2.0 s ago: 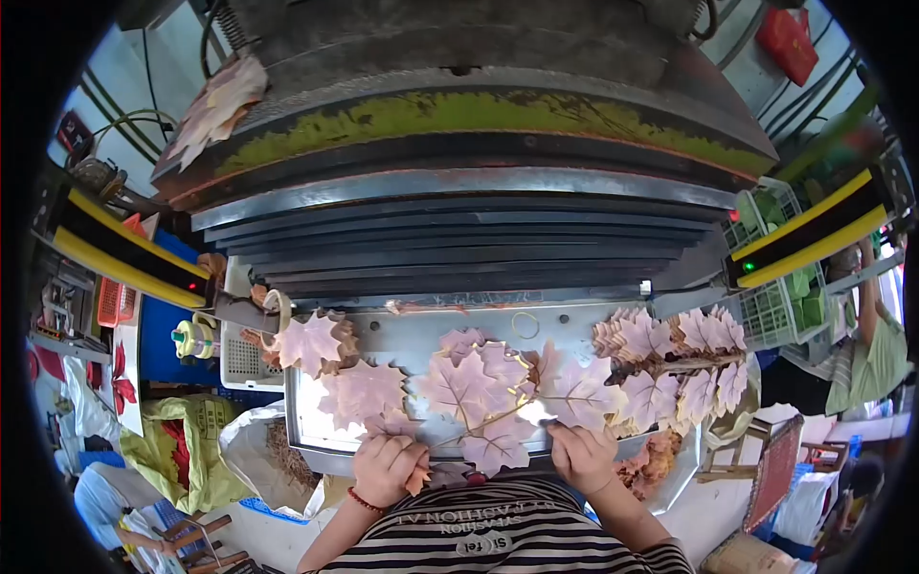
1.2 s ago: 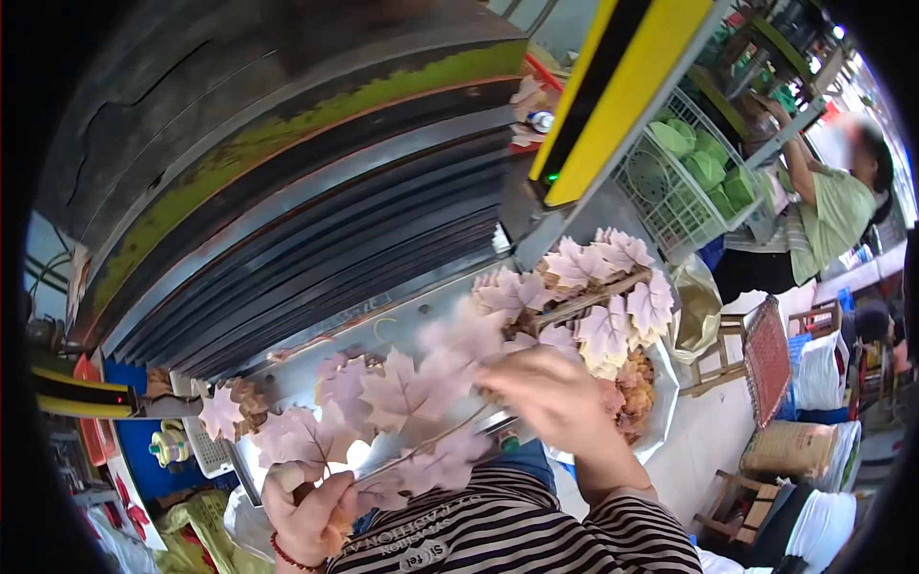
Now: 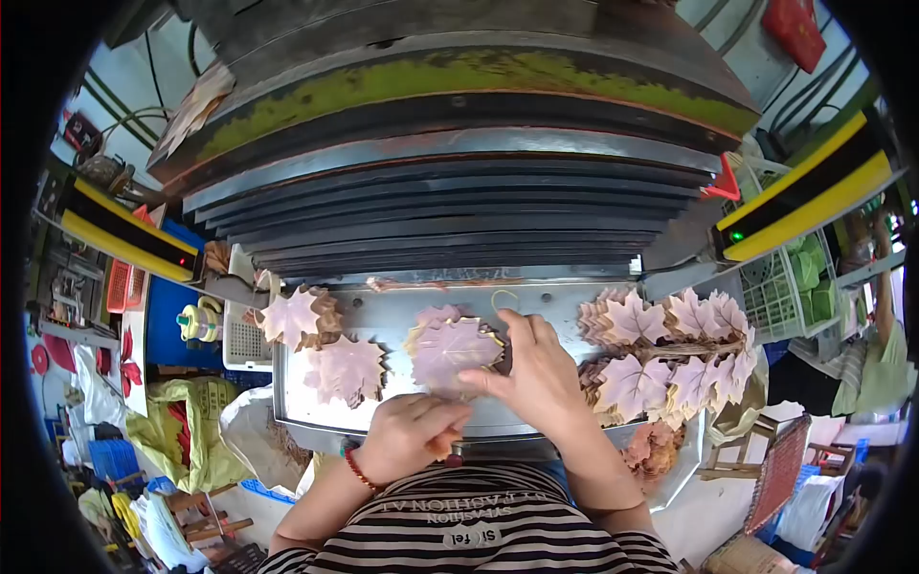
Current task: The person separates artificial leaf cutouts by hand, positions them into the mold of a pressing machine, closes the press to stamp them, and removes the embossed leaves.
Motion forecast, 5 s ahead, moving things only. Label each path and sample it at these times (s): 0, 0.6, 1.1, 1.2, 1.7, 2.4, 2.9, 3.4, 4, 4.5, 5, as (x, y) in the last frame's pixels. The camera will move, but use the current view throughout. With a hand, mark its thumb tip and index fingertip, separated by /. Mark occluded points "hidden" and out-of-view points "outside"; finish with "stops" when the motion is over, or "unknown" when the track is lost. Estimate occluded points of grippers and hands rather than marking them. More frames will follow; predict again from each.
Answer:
pink leaf cutout: (454, 352) (467, 348) (520, 350) (557, 337) (511, 318) (478, 63) (482, 44) (456, 32) stops
pink leaf cutout: hidden hidden (468, 346) (467, 347) (508, 295) (483, 55) (477, 64) (471, 72) (463, 73) stops
pink leaf cutout: hidden hidden hidden hidden (465, 354) (487, 263) (483, 158) (466, 121) stops
pink leaf cutout: hidden hidden hidden hidden hidden hidden hidden hidden (296, 177) (374, 69) (383, 62)
pink leaf cutout: hidden hidden hidden hidden hidden hidden hidden hidden (302, 185) (290, 165) (304, 150)
pink leaf cutout: hidden hidden hidden hidden hidden hidden hidden hidden (310, 199) (299, 180) (308, 163)
left hand: (458, 422)/(470, 410) (442, 349)/(439, 316) (448, 336)/(439, 320) (449, 335)/(440, 322) (439, 338)/(444, 310) (429, 299)/(461, 251) (438, 159)/(449, 124) (431, 100)/(411, 57) (306, 163)/(325, 140) (294, 147)/(312, 145) (298, 140)/(321, 140)
right hand: (476, 370)/(506, 319) (498, 337)/(492, 319) (543, 341)/(537, 327) (528, 354)/(521, 338) (538, 325)/(532, 308) (507, 50)/(507, 40) (526, 12)/outside (478, 49)/(479, 33) (448, 110)/(453, 85) (363, 27)/(377, 26) (326, 56)/(350, 52)

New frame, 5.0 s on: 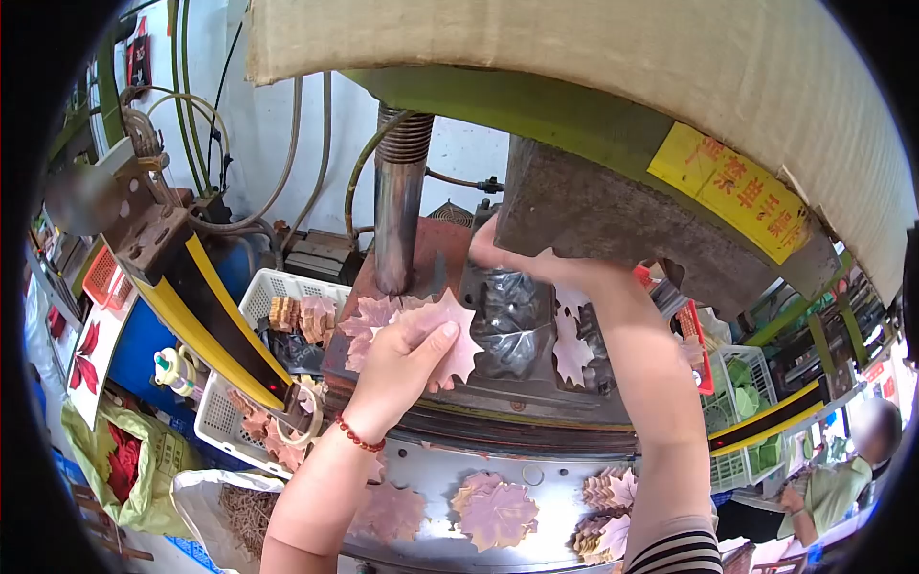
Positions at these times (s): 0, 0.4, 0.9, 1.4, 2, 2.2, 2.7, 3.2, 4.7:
pink leaf branch: hidden hidden hidden hidden (585, 271) (582, 271) (589, 349) (499, 539) (497, 531)
pink leaf cutout: (442, 330) (513, 274) (509, 272) (509, 272) (509, 272) (509, 272) (509, 272) (509, 272) hidden
pink leaf cutout: (448, 347) (436, 349) (479, 351) (515, 339) (515, 339) (515, 339) (515, 339) (515, 339) hidden
left hand: (451, 326)/(462, 328) (446, 340)/(461, 337) (464, 362)/(478, 378) (472, 365)/(475, 360) (521, 338)/(520, 316) (575, 246)/(572, 252) (616, 329)/(610, 338) outside (432, 567)/(439, 561)
right hand: (491, 247)/(494, 240) (528, 239)/(531, 221) (488, 331)/(501, 322) (595, 239)/(569, 234) (590, 269)/(585, 276) (587, 280)/(585, 282) (563, 253)/(555, 235) (556, 560)/(553, 548) (555, 544)/(561, 527)

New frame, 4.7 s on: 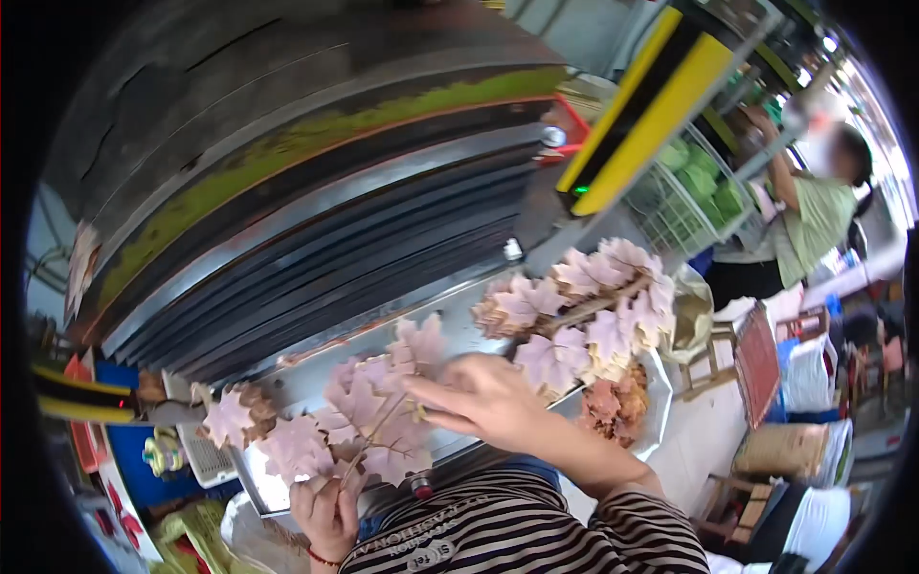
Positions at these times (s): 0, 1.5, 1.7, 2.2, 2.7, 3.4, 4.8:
pink leaf branch: (376, 423) (608, 298) stops
pink leaf cutout: hidden (375, 397) (375, 397) (367, 393) (380, 373) (390, 352) (279, 106)
pink leaf cutout: hidden hidden hidden hidden hidden (390, 338) (293, 131)
pink leaf cutout: hidden hidden hidden hidden hidden (377, 392) (349, 209)
left hand: (344, 490)/(338, 482) outside outside (198, 551)/(198, 546) (359, 387)/(351, 378) (349, 389)/(349, 380) (313, 266)/(318, 224)
right hand: (442, 415)/(424, 394) (473, 376)/(464, 353) (398, 386)/(397, 347) (399, 361)/(388, 351) (412, 355)/(404, 339) (416, 347)/(408, 334) (306, 113)/(302, 102)

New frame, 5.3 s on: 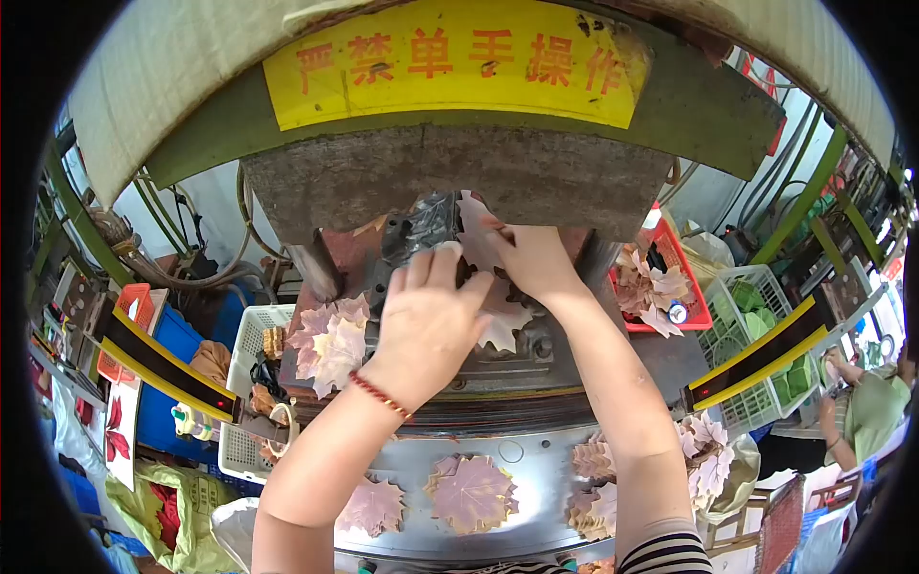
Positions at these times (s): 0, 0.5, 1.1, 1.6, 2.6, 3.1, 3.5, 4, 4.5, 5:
pink leaf cutout: hidden hidden (361, 506) (359, 503) (357, 509) (348, 471) (356, 350) hidden hidden hidden
pink leaf cutout: hidden hidden hidden hidden (355, 505) (347, 476) (363, 366) (336, 279) (408, 246) (410, 249)
pink leaf cutout: hidden hidden hidden hidden hidden (365, 480) (380, 373) (349, 292) (346, 287) (384, 304)
left hand: (480, 316)/(481, 283) (392, 417)/(393, 400) (325, 498)/(325, 489) (371, 537)/(367, 525) (372, 538)/(361, 526) (334, 463)/(362, 422) (362, 344)/(365, 325) (340, 276)/(348, 271) (336, 261)/(349, 260) (366, 287)/(364, 290)
right hand: (500, 246)/(496, 229) (488, 220)/(479, 197) (468, 340)/(455, 326) (382, 505)/(379, 487) (383, 512)/(376, 504) (372, 479)/(370, 449) (355, 347)/(363, 327) (419, 208)/(428, 196) (413, 220)/(416, 195) (368, 272)/(388, 264)

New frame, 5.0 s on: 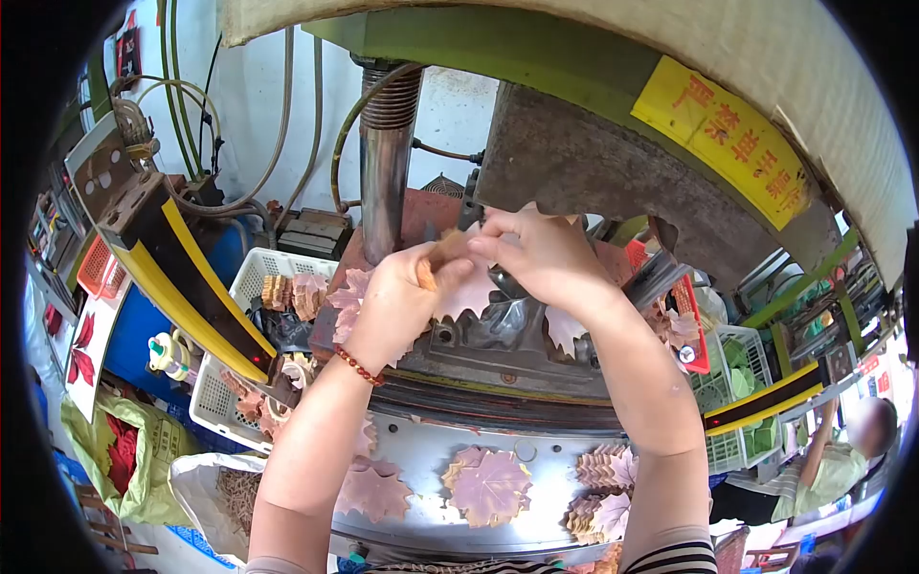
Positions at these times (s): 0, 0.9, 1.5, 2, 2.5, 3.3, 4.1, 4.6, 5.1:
pink leaf branch: hidden (543, 231) (559, 311) (520, 530) (467, 510) (457, 511) (623, 513) (658, 488) (649, 487)
pink leaf cutout: (464, 286) (495, 301) (495, 301) (495, 301) (495, 301) hidden hidden hidden hidden
left hand: (463, 265)/(452, 266) (503, 204)/(519, 212) (614, 396)/(623, 383) outside/(475, 573) (413, 547)/(412, 542) (413, 543)/(412, 536) (541, 554)/(553, 545) (641, 505)/(651, 495) (613, 507)/(627, 498)
right hand: (477, 251)/(489, 248) (559, 235)/(557, 244) (541, 270)/(539, 241) (549, 325)/(554, 301) (538, 543)/(547, 531) (535, 542)/(546, 530) (675, 524)/(684, 510) (702, 486)/(700, 476) (719, 486)/(726, 469)

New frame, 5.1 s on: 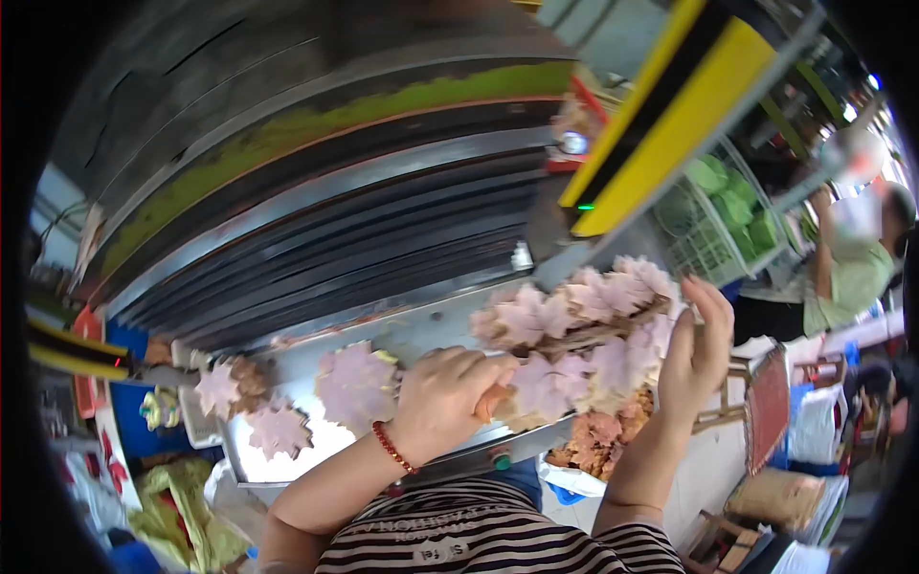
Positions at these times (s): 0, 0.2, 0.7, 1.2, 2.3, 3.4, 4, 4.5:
pink leaf cutout: hidden (347, 381) (344, 381) (366, 373) (358, 385) (346, 393) (298, 237) (331, 90)
pink leaf cutout: hidden hidden hidden (350, 401) (299, 337) (265, 359) (248, 298) (253, 254)
left hand: (498, 384)/(510, 367) (410, 423)/(416, 411) (325, 407)/(319, 383) (339, 383)/(328, 373) (316, 378)/(302, 355) (252, 369)/(246, 366) (249, 332)/(240, 308) (244, 280)/(243, 260)
right hand: (678, 317)/(676, 287) (459, 382)/(459, 341) (388, 364)/(392, 347) (405, 358)/(407, 340) (386, 362)/(392, 352) (391, 364)/(389, 347) (324, 212)/(335, 213) (349, 43)/(363, 34)

